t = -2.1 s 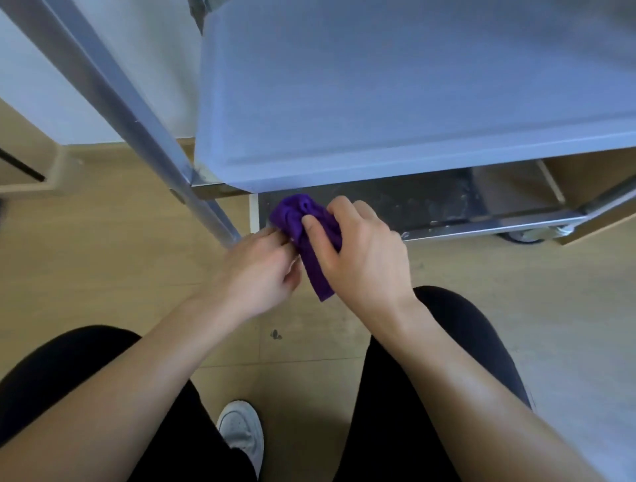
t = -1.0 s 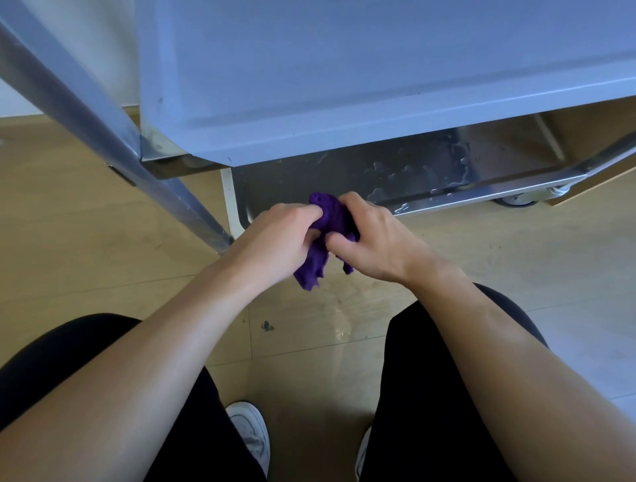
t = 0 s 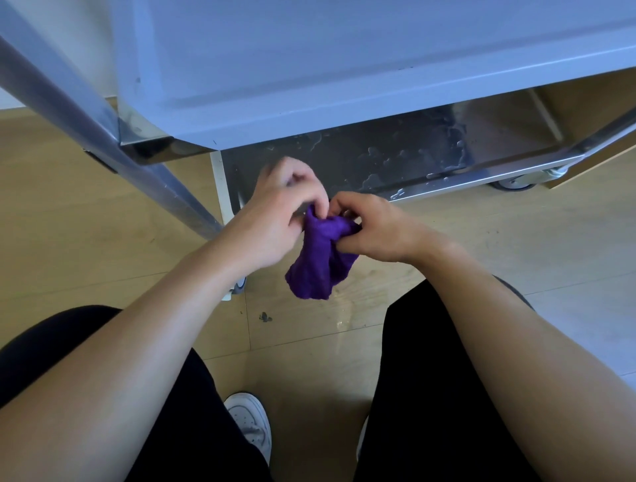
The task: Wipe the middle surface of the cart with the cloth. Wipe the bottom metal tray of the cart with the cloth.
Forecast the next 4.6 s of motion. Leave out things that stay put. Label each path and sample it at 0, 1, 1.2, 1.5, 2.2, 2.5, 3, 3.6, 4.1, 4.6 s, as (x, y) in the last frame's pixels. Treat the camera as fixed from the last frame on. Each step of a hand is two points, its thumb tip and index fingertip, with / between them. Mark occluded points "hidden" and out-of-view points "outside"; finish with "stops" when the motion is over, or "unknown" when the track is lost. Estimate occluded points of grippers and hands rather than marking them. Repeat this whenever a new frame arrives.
purple cloth: (321, 253) (310, 148) (290, 199) (290, 203) (264, 176) (261, 178) (266, 180) (293, 166) (302, 183) (366, 164)
left hand: (302, 217)/(321, 213) (260, 226)/(261, 234) (250, 234)/(250, 233) (232, 260)/(243, 228) (251, 269)/(242, 233) (253, 269)/(243, 235) (252, 273)/(244, 235) (262, 255)/(251, 229) (298, 241)/(293, 218) (314, 228)/(308, 215)
right hand: (340, 245)/(331, 226) (316, 168)/(321, 147) (304, 215)/(303, 197) (281, 210)/(290, 173) (270, 193)/(252, 166) (269, 183)/(252, 165) (276, 185)/(259, 165) (294, 178)/(284, 154) (313, 196)/(300, 174) (373, 171)/(365, 150)

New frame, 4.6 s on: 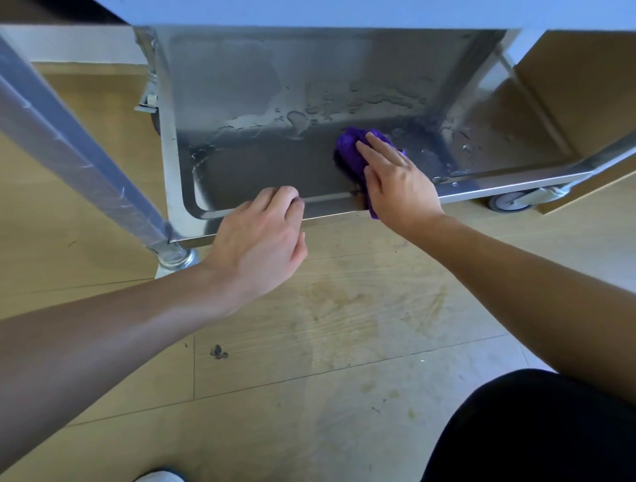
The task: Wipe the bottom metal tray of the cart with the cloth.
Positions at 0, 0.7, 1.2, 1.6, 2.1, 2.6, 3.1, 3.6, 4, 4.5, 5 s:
purple cloth: (362, 157) (241, 158) (204, 138) (230, 116) (229, 140) (286, 127) (318, 124) (318, 107) (275, 108) (307, 99) (330, 98)
left hand: (292, 230)/(285, 214) (223, 210)/(208, 200) (214, 206)/(211, 184) (186, 256)/(212, 221) (180, 230)/(186, 236) (225, 215)/(211, 222) (267, 185)/(267, 190) (262, 189)/(269, 191) stops
right hand: (370, 165)/(361, 141) (252, 173)/(234, 150) (214, 145)/(191, 122) (234, 124)/(219, 103) (240, 148)/(219, 125) (293, 133)/(280, 113) (326, 133)/(315, 110) (323, 116)/(313, 89) (279, 113)/(265, 89) (312, 100)/(302, 79) (335, 99)/(326, 78)

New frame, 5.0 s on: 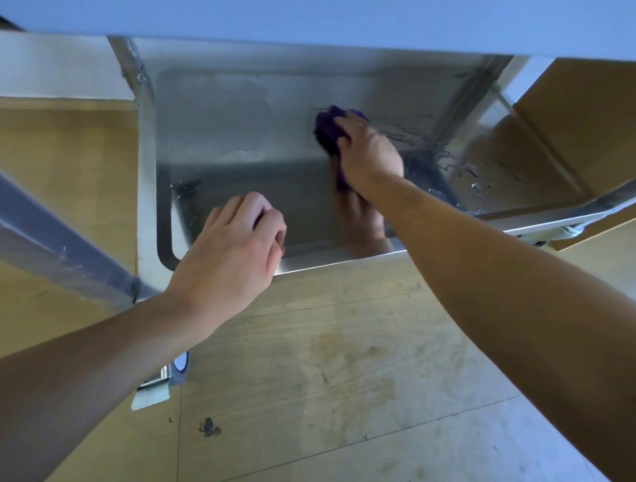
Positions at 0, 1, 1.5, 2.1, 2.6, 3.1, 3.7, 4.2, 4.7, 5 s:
purple cloth: (338, 135) (381, 177) (368, 198) (461, 183) (494, 177) (504, 182) (507, 171) (542, 177) (458, 165) (411, 171)
left hand: (269, 241)/(270, 238) (276, 239)/(275, 237) (345, 238)/(344, 228) (397, 230)/(395, 229) (393, 233)/(399, 236) (389, 240)/(401, 241) (387, 243)/(399, 246) (391, 247)/(405, 250) (413, 240)/(411, 239) (406, 240)/(412, 238)
right hand: (344, 137)/(334, 115) (390, 188)/(379, 163) (386, 213)/(368, 189) (471, 192)/(462, 168) (501, 186)/(494, 165) (512, 190)/(503, 170) (499, 182)/(500, 157) (541, 188)/(538, 170) (465, 173)/(459, 148) (417, 189)/(405, 159)

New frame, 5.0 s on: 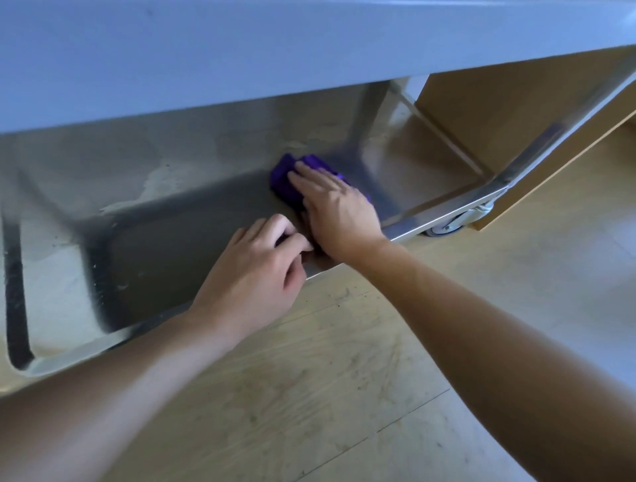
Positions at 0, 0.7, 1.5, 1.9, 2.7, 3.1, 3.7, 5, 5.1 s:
purple cloth: (301, 182) (315, 169) (351, 147) (249, 156) (288, 135) (293, 142) (223, 166) (54, 222) (36, 240)
left hand: (295, 259)/(304, 254) (250, 244)/(267, 245) (218, 252)/(227, 255) (220, 251)/(226, 253) (226, 250)/(230, 254) (224, 250)/(228, 248) (204, 260)/(214, 254) outside/(74, 322) outside/(61, 346)
right hand: (311, 200)/(294, 170) (324, 179)/(311, 154) (358, 152)/(351, 137) (262, 162)/(242, 139) (282, 141)/(277, 126) (301, 145)/(289, 123) (235, 174)/(216, 151) (82, 227)/(40, 208) (72, 254)/(14, 240)

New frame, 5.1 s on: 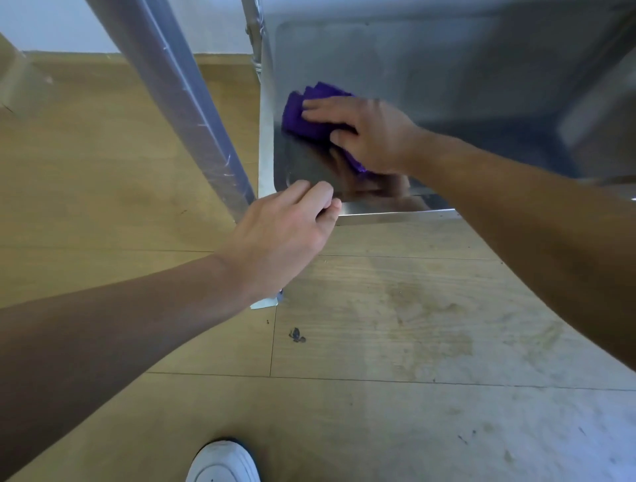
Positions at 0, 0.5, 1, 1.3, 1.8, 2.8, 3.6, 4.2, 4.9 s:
purple cloth: (318, 117) (361, 153) (559, 129) outside (603, 97) outside (554, 63) (491, 66) (384, 82)
left hand: (321, 194)/(330, 196) (338, 204)/(335, 209) (514, 191)/(515, 191) (588, 176)/(592, 177) (597, 174)/(602, 185) (553, 173)/(557, 173) (554, 174)/(555, 169) (545, 170)/(554, 173) (397, 167)/(405, 161)
right hand: (335, 135)/(304, 114) (389, 166)/(359, 153) (577, 141)/(558, 114) outside (602, 114)/(593, 80) outside (568, 69)/(550, 46) (500, 76)/(481, 54) (385, 91)/(366, 75)

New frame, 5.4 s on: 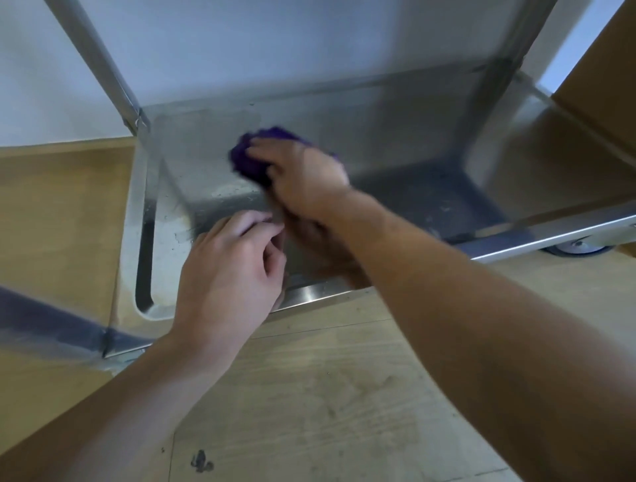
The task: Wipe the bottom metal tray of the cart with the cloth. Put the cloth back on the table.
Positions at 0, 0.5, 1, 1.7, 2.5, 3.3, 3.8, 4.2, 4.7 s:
purple cloth: (266, 157) (435, 159) (352, 172) (248, 198) (306, 316) hidden hidden hidden hidden
left hand: (267, 248)/(279, 232) (282, 250)/(292, 243) (275, 259)/(285, 239) (207, 250)/(216, 239) (298, 360)/(279, 300) unknown
right hand: (262, 167)/(247, 149) (448, 164)/(431, 140) (348, 184)/(328, 159) (257, 221)/(282, 175) (290, 348)/(323, 285) unknown

